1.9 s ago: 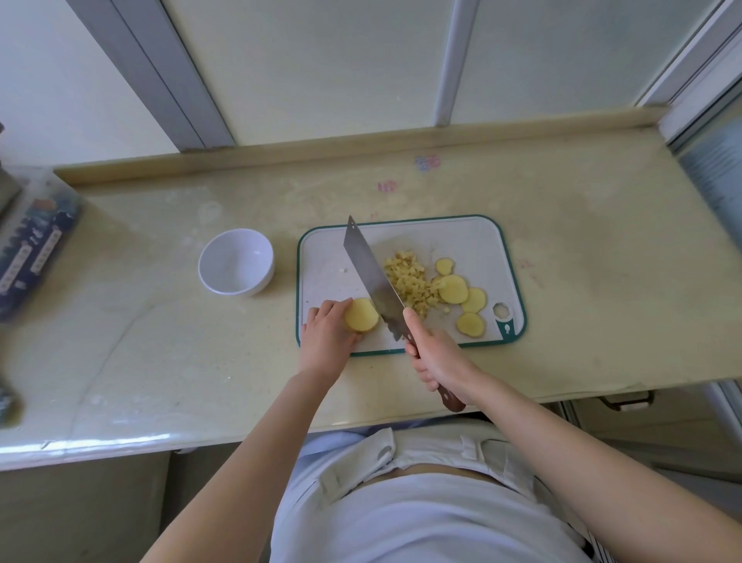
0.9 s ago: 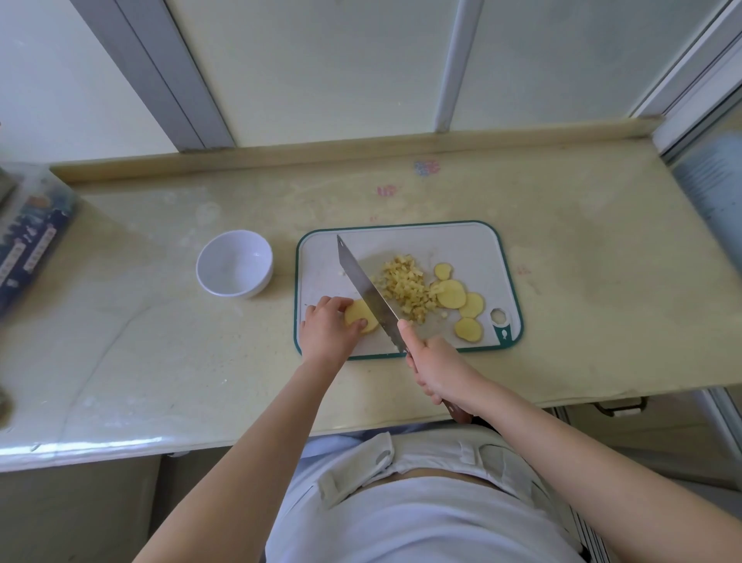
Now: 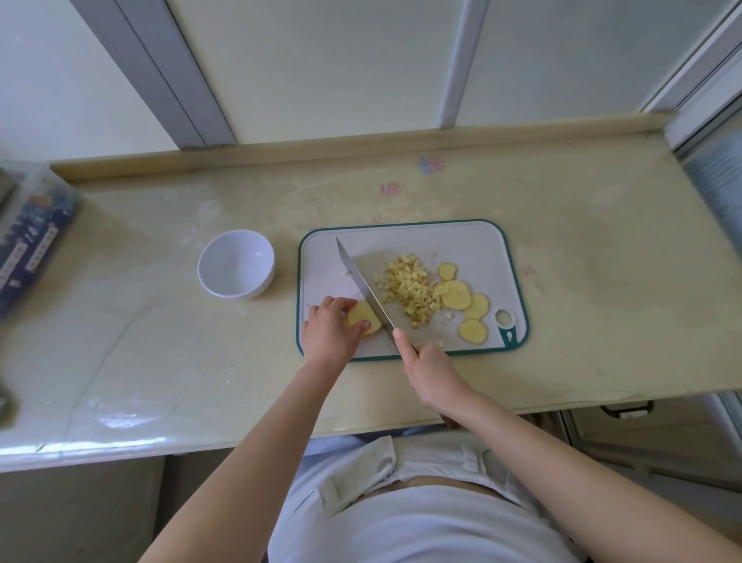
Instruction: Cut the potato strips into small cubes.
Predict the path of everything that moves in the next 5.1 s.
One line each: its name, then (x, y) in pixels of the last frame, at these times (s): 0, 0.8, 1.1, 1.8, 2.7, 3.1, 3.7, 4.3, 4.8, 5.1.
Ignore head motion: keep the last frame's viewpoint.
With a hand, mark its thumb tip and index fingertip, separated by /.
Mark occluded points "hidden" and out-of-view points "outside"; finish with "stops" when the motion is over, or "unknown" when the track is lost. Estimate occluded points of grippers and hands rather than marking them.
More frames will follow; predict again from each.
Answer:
kitchen knife with wooden handle: (383, 318) (391, 313) (397, 313) (397, 322) (389, 314) (388, 316) (395, 317) (389, 322) (384, 321) (381, 319)
right hand: (394, 328)/(417, 373) (404, 313)/(421, 356) (410, 314)/(426, 356) (408, 321)/(430, 366) (399, 323)/(423, 366) (396, 323)/(418, 365) (399, 328)/(432, 359) (397, 329)/(423, 369) (393, 332)/(412, 366) (387, 330)/(409, 369)

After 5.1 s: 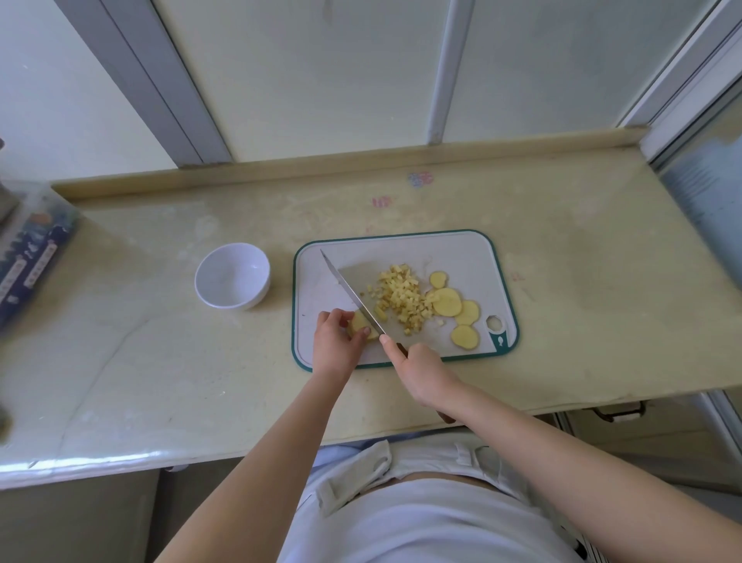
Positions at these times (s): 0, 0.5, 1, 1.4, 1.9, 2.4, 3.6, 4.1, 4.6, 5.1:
right hand: (380, 336)/(403, 373) (385, 325)/(409, 361) (390, 324)/(417, 359) (391, 337)/(420, 370) (387, 339)/(415, 380) (381, 345)/(399, 371) (394, 328)/(415, 367) (392, 334)/(415, 375) (386, 328)/(408, 368) (378, 331)/(402, 370)

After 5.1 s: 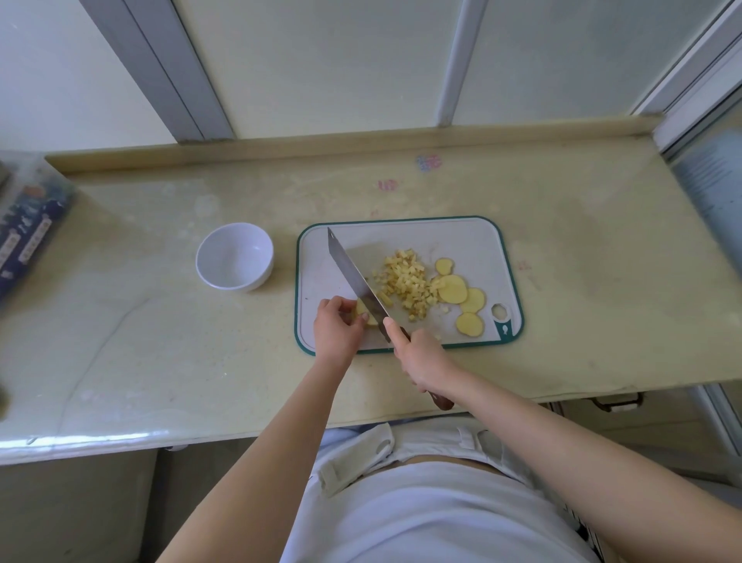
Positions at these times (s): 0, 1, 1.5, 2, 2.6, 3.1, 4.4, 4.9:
right hand: (384, 317)/(408, 356) (397, 309)/(421, 342) (394, 318)/(419, 355) (392, 319)/(416, 358) (377, 312)/(398, 354) (391, 307)/(414, 342) (388, 318)/(409, 359) (379, 317)/(399, 357)

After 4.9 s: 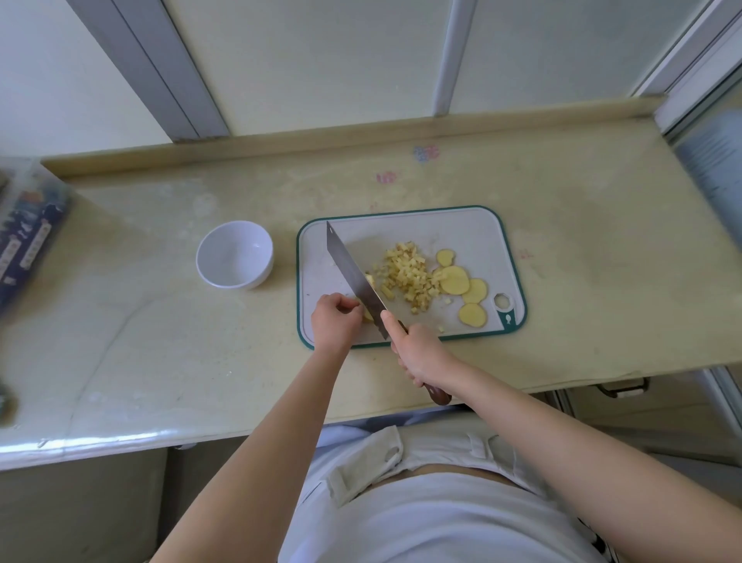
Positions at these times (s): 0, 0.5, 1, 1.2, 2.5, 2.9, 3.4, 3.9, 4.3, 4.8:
kitchen knife with wooden handle: (374, 304) (378, 300) (380, 306) (378, 309) (364, 302) (371, 300) (388, 283) (387, 303) (387, 322) (393, 334)
stack of potato slices / strips: (366, 311) (367, 310) (366, 314) (365, 315) (376, 310) (365, 311) (382, 311) (388, 316) (386, 316) (389, 331)
left hand: (357, 308)/(358, 311) (357, 307)/(357, 309) (354, 312)/(356, 312) (354, 311)/(356, 313) (353, 314)/(356, 320) (354, 311)/(358, 314) (347, 294)/(348, 298) (393, 298)/(392, 269) (395, 320)/(401, 292) (382, 348)/(396, 308)
right hand: (381, 310)/(403, 350) (389, 304)/(410, 340) (388, 310)/(410, 348) (387, 315)/(411, 351) (372, 311)/(394, 351) (379, 306)/(403, 341) (400, 298)/(429, 332) (402, 331)/(440, 351) (403, 347)/(438, 352) (406, 360)/(453, 363)

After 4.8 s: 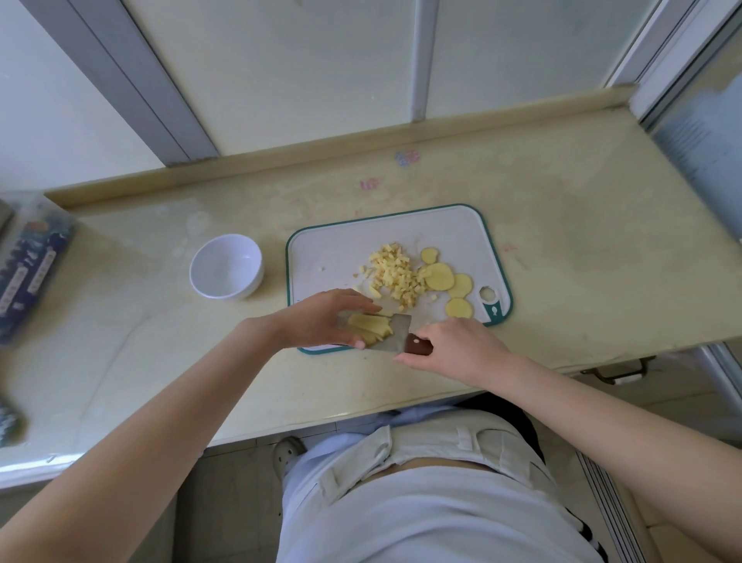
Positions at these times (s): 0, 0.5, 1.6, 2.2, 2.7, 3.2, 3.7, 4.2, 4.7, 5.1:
kitchen knife with wooden handle: (377, 331) (375, 346) (380, 330) (407, 279) (406, 276) (410, 271) (409, 273) (407, 275) (406, 273) (400, 288)
stack of potato slices / strips: (369, 326) (370, 326) (370, 307) (370, 307) (376, 312) (383, 313) (374, 315) (365, 308) (352, 303) (348, 303)
left hand: (368, 345)/(381, 306) (379, 346)/(386, 303) (348, 276)/(354, 273) (340, 277)/(348, 268) (369, 318)/(372, 294) (392, 311)/(392, 299) (372, 320)/(382, 285) (388, 320)/(370, 306) (371, 303)/(360, 295) (368, 300)/(352, 295)
right hand: (391, 355)/(436, 354) (393, 363)/(433, 356) (403, 352)/(439, 346) (413, 298)/(440, 330) (413, 296)/(439, 329) (418, 294)/(441, 327) (415, 296)/(439, 329) (414, 299)/(439, 332) (414, 300)/(436, 332) (408, 301)/(432, 337)

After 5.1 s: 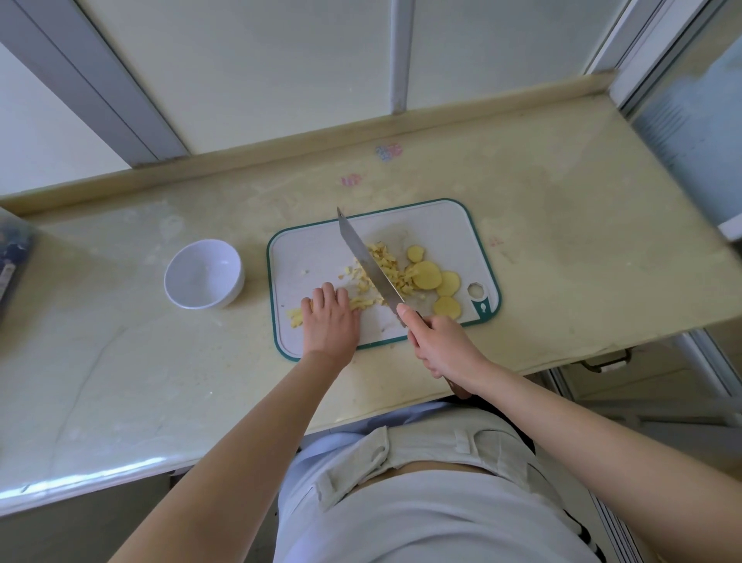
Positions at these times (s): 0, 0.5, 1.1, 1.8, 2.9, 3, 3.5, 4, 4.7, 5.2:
kitchen knife with wooden handle: (387, 291) (369, 295) (362, 289) (364, 294) (364, 296) (365, 295) (356, 302) stops
stack of potato slices / strips: (334, 310) (328, 312) (328, 312) (328, 313) (324, 317) (325, 317) (322, 318) stops
left hand: (355, 303)/(338, 298) (359, 307)/(349, 294) (356, 309)/(347, 309) (354, 307)/(350, 297) (349, 315)/(346, 306) (348, 316)/(345, 308) (345, 317)/(346, 311) (350, 315)/(347, 306) (346, 329)/(342, 307) (347, 332)/(344, 311)
right hand: (396, 304)/(422, 341) (378, 304)/(404, 343) (372, 301)/(396, 339) (375, 301)/(398, 339) (374, 302)/(396, 339) (374, 302)/(394, 340) (366, 307)/(392, 346) (366, 310)/(388, 347) (363, 308)/(386, 348) (361, 312)/(382, 348)

